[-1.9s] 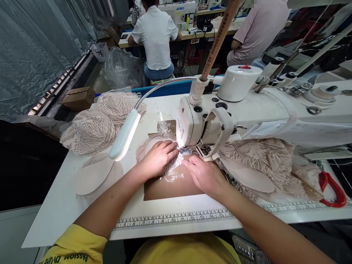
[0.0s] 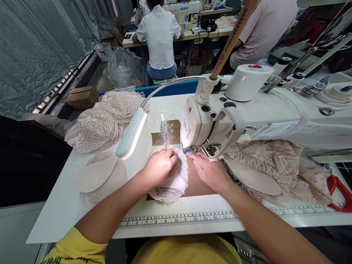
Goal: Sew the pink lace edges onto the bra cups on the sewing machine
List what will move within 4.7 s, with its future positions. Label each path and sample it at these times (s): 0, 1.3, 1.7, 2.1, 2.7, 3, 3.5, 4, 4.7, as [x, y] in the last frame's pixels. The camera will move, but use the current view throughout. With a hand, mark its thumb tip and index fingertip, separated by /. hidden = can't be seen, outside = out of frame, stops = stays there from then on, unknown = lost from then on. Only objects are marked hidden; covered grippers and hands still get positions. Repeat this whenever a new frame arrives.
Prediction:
pink lace bra cup: [169, 175] [168, 167] [167, 168] [168, 167] [167, 167] [168, 167] [168, 165] [168, 159] [167, 156]
left hand: [176, 164]/[173, 164] [152, 152]/[149, 157] [169, 161]/[168, 156] [168, 163]/[170, 159] [172, 165]/[173, 162] [173, 164]/[173, 163] [173, 163]/[173, 162] [171, 155]/[171, 153] [169, 151]/[170, 148]
right hand: [197, 160]/[189, 156] [186, 181]/[182, 180] [188, 180]/[186, 181] [197, 168]/[191, 170] [196, 171]/[187, 172] [196, 171]/[187, 171] [195, 166]/[187, 165] [195, 162]/[187, 157] [196, 163]/[186, 158]

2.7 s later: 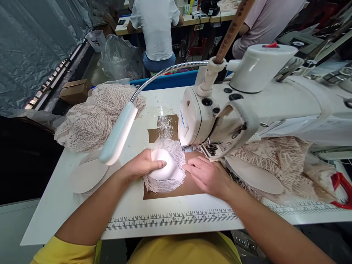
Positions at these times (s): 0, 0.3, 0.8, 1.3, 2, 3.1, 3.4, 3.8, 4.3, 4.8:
pink lace bra cup: [164, 166] [165, 166] [165, 164] [165, 157] [164, 154] [163, 151] [163, 152] [163, 150] [162, 148] [161, 147]
left hand: [169, 164]/[170, 160] [170, 163]/[170, 162] [170, 162]/[171, 160] [168, 153]/[168, 151] [165, 149]/[167, 146] [151, 158]/[140, 165] [156, 169]/[154, 171] [168, 164]/[169, 166] [175, 162]/[182, 158] [179, 167]/[185, 160]
right hand: [194, 169]/[185, 170] [195, 169]/[185, 169] [194, 164]/[185, 163] [193, 159]/[186, 154] [195, 161]/[184, 155] [197, 161]/[184, 155] [196, 163]/[185, 160] [189, 168]/[178, 163] [193, 166]/[181, 162] [196, 168]/[182, 164]

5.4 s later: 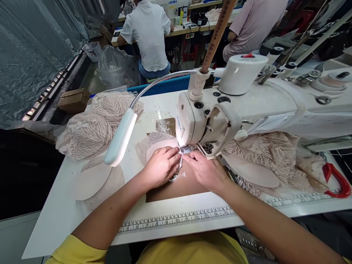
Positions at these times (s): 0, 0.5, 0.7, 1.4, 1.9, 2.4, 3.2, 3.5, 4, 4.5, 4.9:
pink lace bra cup: [160, 150] [161, 151] [161, 151] [160, 150] [157, 147] [159, 147] [157, 139] [155, 136] [147, 137] stops
pink lace bra cup: [97, 183] [97, 183] [97, 183] [97, 183] [97, 183] [97, 183] [97, 183] [97, 183] [93, 188] [175, 197] [176, 190]
left hand: [179, 165]/[184, 155] [177, 169]/[179, 168] [177, 169]/[178, 168] [180, 163]/[183, 156] [177, 163]/[181, 156] [178, 169]/[183, 162] [172, 153]/[174, 146] [163, 147]/[166, 140] [94, 175]/[88, 174] [172, 174]/[176, 156] [175, 157]/[176, 154]
right hand: [193, 162]/[183, 156] [191, 168]/[181, 165] [191, 168]/[180, 164] [194, 167]/[185, 167] [196, 160]/[183, 153] [194, 164]/[182, 159] [192, 162]/[181, 156] [191, 163]/[182, 158] [191, 164]/[184, 159] [189, 178]/[187, 180] [188, 173]/[188, 172]

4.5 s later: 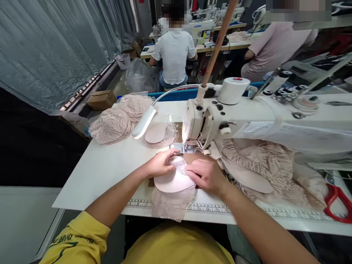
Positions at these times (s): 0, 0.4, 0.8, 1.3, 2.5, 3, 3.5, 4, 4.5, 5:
pink lace bra cup: [174, 183] [175, 179] [177, 180] [175, 175] [170, 166] [169, 164] [167, 163] [169, 161] [170, 157] [170, 151]
left hand: [174, 166]/[180, 152] [179, 153]/[180, 151] [182, 159]/[184, 158] [182, 162]/[184, 152] [181, 162]/[186, 157] [178, 159]/[186, 155] [180, 163]/[189, 157] [180, 160]/[188, 154] [179, 159]/[187, 153] [179, 159]/[185, 151]
right hand: [188, 170]/[186, 173] [188, 168]/[188, 168] [190, 165]/[189, 164] [188, 164]/[187, 155] [195, 160]/[186, 158] [195, 158]/[188, 155] [194, 160]/[186, 156] [194, 160]/[187, 157] [194, 159]/[187, 156] [194, 158]/[187, 153]

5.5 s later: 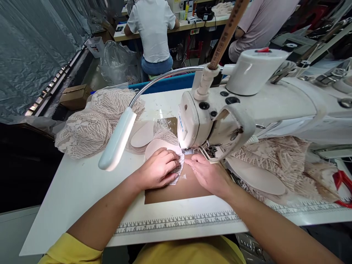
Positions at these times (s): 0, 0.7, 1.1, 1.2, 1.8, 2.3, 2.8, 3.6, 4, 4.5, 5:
pink lace bra cup: [164, 156] [164, 156] [164, 156] [164, 156] [164, 157] [164, 157] [164, 154] [164, 154] [162, 150] [161, 142] [161, 164]
left hand: [177, 174]/[182, 166] [167, 182]/[168, 180] [172, 178]/[171, 178] [174, 170]/[176, 169] [177, 166]/[184, 158] [178, 167]/[184, 157] [178, 169]/[183, 157] [180, 167]/[185, 158] [178, 165]/[185, 158] [176, 159]/[181, 153] [175, 169]/[170, 167]
right hand: [196, 164]/[184, 160] [191, 176]/[181, 176] [192, 170]/[181, 165] [193, 168]/[181, 163] [196, 166]/[183, 160] [196, 168]/[184, 165] [196, 165]/[185, 160] [197, 171]/[187, 171] [197, 164]/[185, 158] [197, 164]/[185, 159] [196, 161]/[187, 156]

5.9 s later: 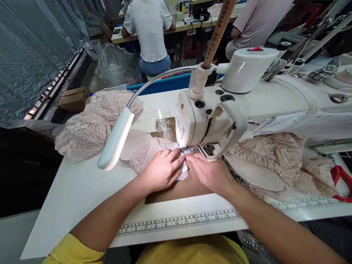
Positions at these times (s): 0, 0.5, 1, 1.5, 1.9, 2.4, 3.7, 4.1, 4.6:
pink lace bra cup: [158, 158] [158, 157] [154, 150] [152, 147] [148, 146] [168, 191] [170, 207] [170, 208] [169, 203]
small dark thread snips: hidden hidden hidden hidden [223, 163] [217, 170] [179, 173] [180, 174] [209, 167]
left hand: [182, 169]/[186, 158] [181, 169]/[185, 160] [173, 161]/[180, 153] [172, 157]/[174, 146] [165, 154]/[167, 148] [176, 212]/[183, 198] [176, 179]/[178, 180] [178, 181]/[175, 185] [163, 182]/[170, 170]
right hand: [196, 161]/[186, 157] [194, 172]/[186, 171] [193, 164]/[183, 158] [192, 164]/[182, 157] [226, 175]/[219, 172] [234, 181]/[215, 169] [180, 177]/[173, 172] [180, 175]/[175, 174] [208, 168]/[200, 163]

